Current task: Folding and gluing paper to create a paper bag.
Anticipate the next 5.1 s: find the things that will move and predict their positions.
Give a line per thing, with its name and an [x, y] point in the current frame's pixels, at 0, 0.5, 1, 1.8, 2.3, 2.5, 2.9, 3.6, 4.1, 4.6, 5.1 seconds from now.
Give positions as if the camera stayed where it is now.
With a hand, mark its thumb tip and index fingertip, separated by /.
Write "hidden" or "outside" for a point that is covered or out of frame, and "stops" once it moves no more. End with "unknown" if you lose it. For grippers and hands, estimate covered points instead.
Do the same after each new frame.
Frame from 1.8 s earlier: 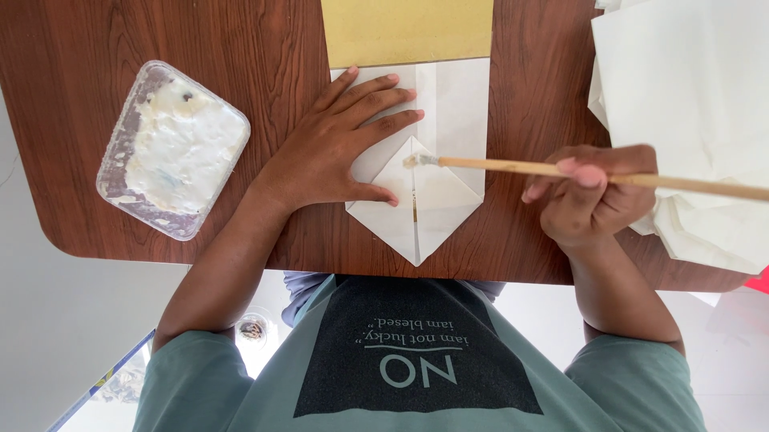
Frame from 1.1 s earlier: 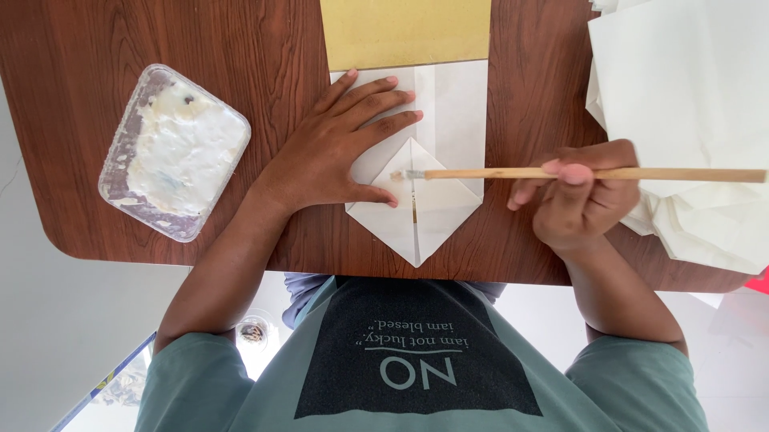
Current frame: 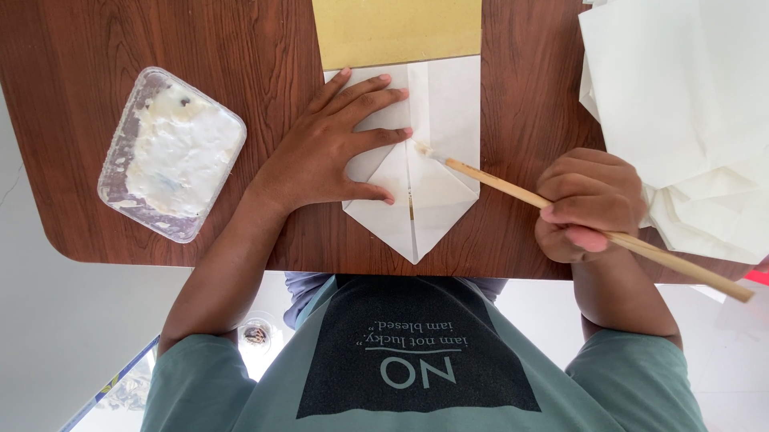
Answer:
wooden glue brush: [580, 221] [593, 218] [594, 213] [579, 170] [572, 179] [556, 184] [562, 240] [598, 155] [398, 224] [201, 216] [174, 164]
left hand: [396, 198]/[407, 136] [397, 199]/[406, 136] [399, 199]/[408, 134] [398, 198]/[407, 132] [397, 199]/[406, 133] [397, 198]/[406, 133] [399, 198]/[408, 134] [393, 185]/[408, 128] [267, 285]/[218, 265] [101, 252]/[118, 253] [87, 187]/[93, 187]
right hand: [592, 241]/[555, 215] [618, 241]/[571, 218] [610, 232]/[566, 210] [579, 166]/[550, 161] [571, 178]/[554, 164] [554, 188]/[528, 172] [562, 263]/[541, 230] [678, 175]/[663, 154] [424, 225]/[432, 222] [278, 161]/[286, 160] [246, 113]/[250, 109]

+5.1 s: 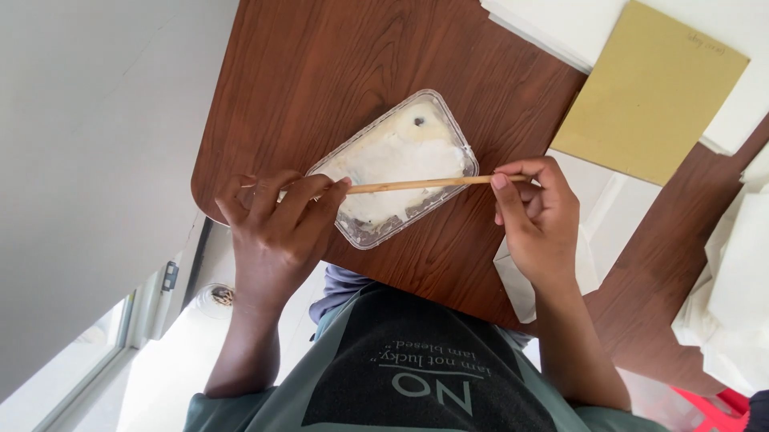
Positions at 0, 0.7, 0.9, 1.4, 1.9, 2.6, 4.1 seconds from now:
white folded paper bag: [586, 222] [586, 222] [586, 222] [560, 240] [556, 245] [559, 245] [562, 250]
left hand: [331, 189]/[343, 193] [498, 293]/[502, 280] [520, 278]/[530, 262] [538, 273]/[546, 262] [545, 274]/[548, 279] [552, 272]/[556, 277] [537, 273]/[539, 277]
right hand: [502, 178]/[502, 173] [636, 245]/[631, 245] [625, 279]/[628, 273] [589, 289]/[599, 277] [583, 288]/[591, 288] [590, 282]/[591, 283] [576, 299]/[583, 294]

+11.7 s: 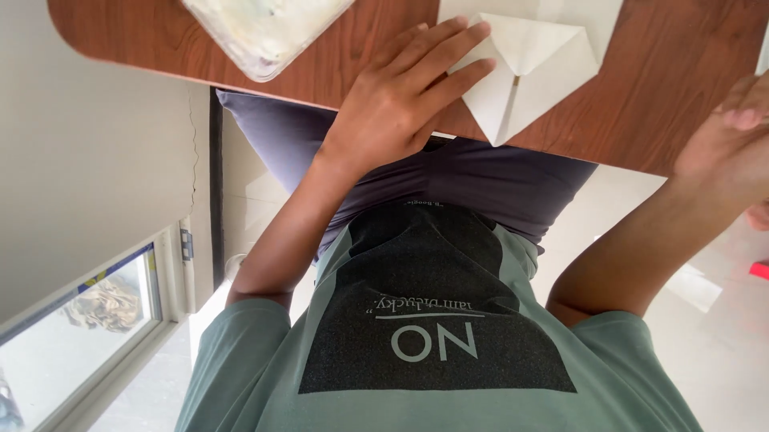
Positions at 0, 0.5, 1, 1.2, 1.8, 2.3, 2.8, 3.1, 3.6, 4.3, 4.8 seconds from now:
wooden glue brush: hidden [676, 190] [662, 228] [666, 231] [654, 232] [644, 223] [647, 222] [644, 224] [654, 237] [645, 245] [637, 257]
left hand: [438, 85]/[487, 61] [480, 59]/[504, 41] [475, 62]/[502, 41] [473, 63]/[501, 43] [474, 61]/[500, 40] [472, 62]/[498, 41] [473, 63]/[499, 40] [472, 68]/[499, 42] [470, 66]/[497, 47] [470, 66]/[502, 45] [472, 67]/[503, 46]
right hand: outside outside/[762, 214] [681, 242]/[682, 226] [715, 272]/[710, 244] [679, 253]/[677, 237] [646, 235]/[644, 212] [653, 233]/[651, 208] [654, 237]/[648, 208] [666, 254]/[661, 215] [656, 269]/[667, 258] [646, 279]/[641, 251]

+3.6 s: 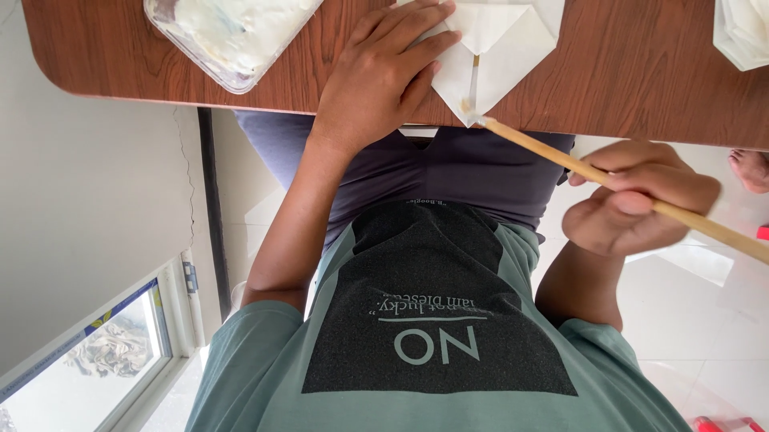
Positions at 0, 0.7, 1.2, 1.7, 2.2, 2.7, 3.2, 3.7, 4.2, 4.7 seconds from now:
wooden glue brush: [625, 190] [623, 204] [616, 216] [624, 219] [656, 203] [663, 185] [665, 174] [638, 191] [648, 201] [650, 203]
right hand: [637, 203]/[629, 169] [636, 225]/[647, 214] [628, 235]/[621, 211] [655, 243]/[645, 233] [686, 218]/[678, 217] [717, 199]/[695, 192] [744, 204]/[710, 187] [677, 207]/[658, 199] [696, 223]/[675, 212] [686, 218]/[666, 208]

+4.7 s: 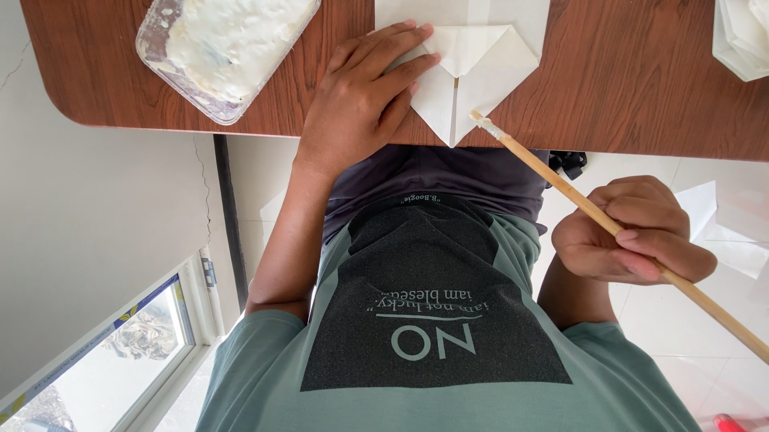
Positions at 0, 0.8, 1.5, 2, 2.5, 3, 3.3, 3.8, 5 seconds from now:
wooden glue brush: [622, 234] [614, 235] [614, 207] [622, 232] [608, 118] [310, 39] [254, 5] outside hidden
white folded paper bag: [460, 42] [460, 42] [460, 42] [460, 42] [460, 42] [460, 42] [460, 42] [460, 42] [461, 91]
left hand: [406, 80]/[435, 58] [406, 79]/[437, 57] [392, 77]/[438, 54] [385, 82]/[437, 56] [314, 62]/[345, 28] [256, 73]/[241, 61] [165, 43]/[163, 40] [134, 13]/[143, 21] unknown
right hand: [654, 253]/[640, 238] [648, 246]/[630, 233] [638, 223]/[621, 203] [642, 241]/[627, 220] [713, 155]/[684, 138] [343, 11]/[330, 30] outside outside [456, 132]/[455, 146]

